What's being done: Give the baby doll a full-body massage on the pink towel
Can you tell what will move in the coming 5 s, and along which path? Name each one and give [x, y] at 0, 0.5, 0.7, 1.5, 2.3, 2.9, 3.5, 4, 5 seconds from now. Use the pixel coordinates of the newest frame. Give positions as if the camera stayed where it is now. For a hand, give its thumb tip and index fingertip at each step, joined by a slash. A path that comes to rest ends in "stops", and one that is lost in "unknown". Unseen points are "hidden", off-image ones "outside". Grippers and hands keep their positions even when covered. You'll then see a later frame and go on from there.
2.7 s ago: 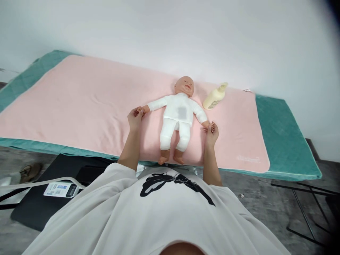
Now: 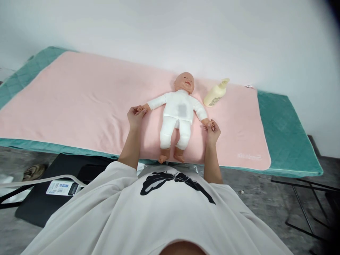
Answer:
left hand: [146, 110]/[140, 107] [141, 106]/[141, 107] [140, 105]/[141, 107] [146, 110]/[140, 108] [140, 105]/[140, 106] [145, 110]/[140, 106] [144, 107]/[140, 108] [140, 106]/[140, 108] [135, 107]/[135, 104]

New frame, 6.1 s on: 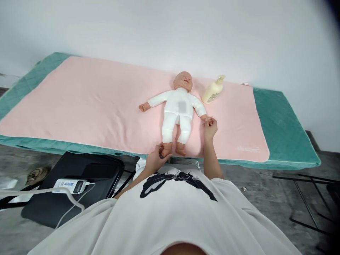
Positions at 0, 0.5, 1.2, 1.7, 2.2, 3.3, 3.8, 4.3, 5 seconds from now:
left hand: [171, 155]/[163, 146] [163, 151]/[155, 144] [164, 148]/[156, 140] [170, 135]/[162, 126] [173, 122]/[166, 114] [163, 152]/[159, 145] [163, 151]/[160, 145] [170, 139]/[165, 131] [175, 126]/[169, 118]
right hand: [208, 119]/[209, 118] [208, 118]/[212, 116] [207, 109]/[210, 104] [187, 111]/[185, 106] [182, 113]/[179, 108] [209, 120]/[216, 113] [210, 118]/[216, 112] [202, 108]/[203, 101] [185, 111]/[181, 105]

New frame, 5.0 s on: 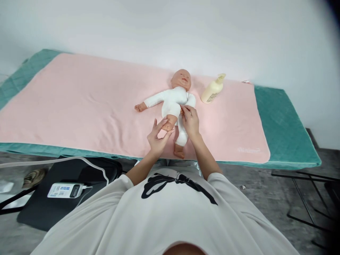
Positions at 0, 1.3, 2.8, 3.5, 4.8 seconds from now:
left hand: [172, 130]/[167, 121] [163, 155]/[159, 145] [170, 131]/[168, 121] [166, 144]/[164, 137] [159, 154]/[156, 146]
right hand: [183, 112]/[179, 106] [206, 123]/[212, 117] [183, 115]/[181, 108] [200, 114]/[204, 106] [208, 123]/[214, 115]

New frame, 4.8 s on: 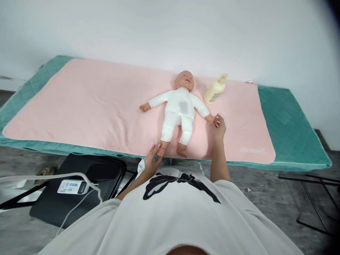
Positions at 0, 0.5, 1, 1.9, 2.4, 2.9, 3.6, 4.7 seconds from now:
left hand: [162, 153]/[159, 145] [168, 144]/[162, 134] [173, 133]/[166, 120] [167, 143]/[161, 133] [163, 153]/[160, 145] [161, 155]/[158, 146] [166, 143]/[161, 132] [171, 129]/[167, 118]
right hand: [211, 122]/[217, 114] [205, 113]/[209, 104] [188, 116]/[188, 109] [209, 115]/[216, 108] [210, 122]/[214, 115] [210, 123]/[214, 116] [203, 110]/[205, 103] [186, 116]/[183, 110]

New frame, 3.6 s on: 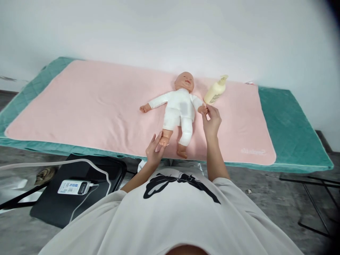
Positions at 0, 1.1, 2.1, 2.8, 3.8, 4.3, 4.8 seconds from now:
left hand: [166, 144]/[161, 133] [171, 130]/[167, 119] [163, 155]/[161, 147] [163, 152]/[160, 145] [171, 126]/[165, 115] [169, 133]/[164, 121] [165, 151]/[161, 141]
right hand: [204, 111]/[205, 104] [186, 117]/[184, 111] [211, 126]/[214, 116] [212, 118]/[218, 109] [185, 119]/[182, 111] [195, 115]/[195, 107] [209, 119]/[214, 110]

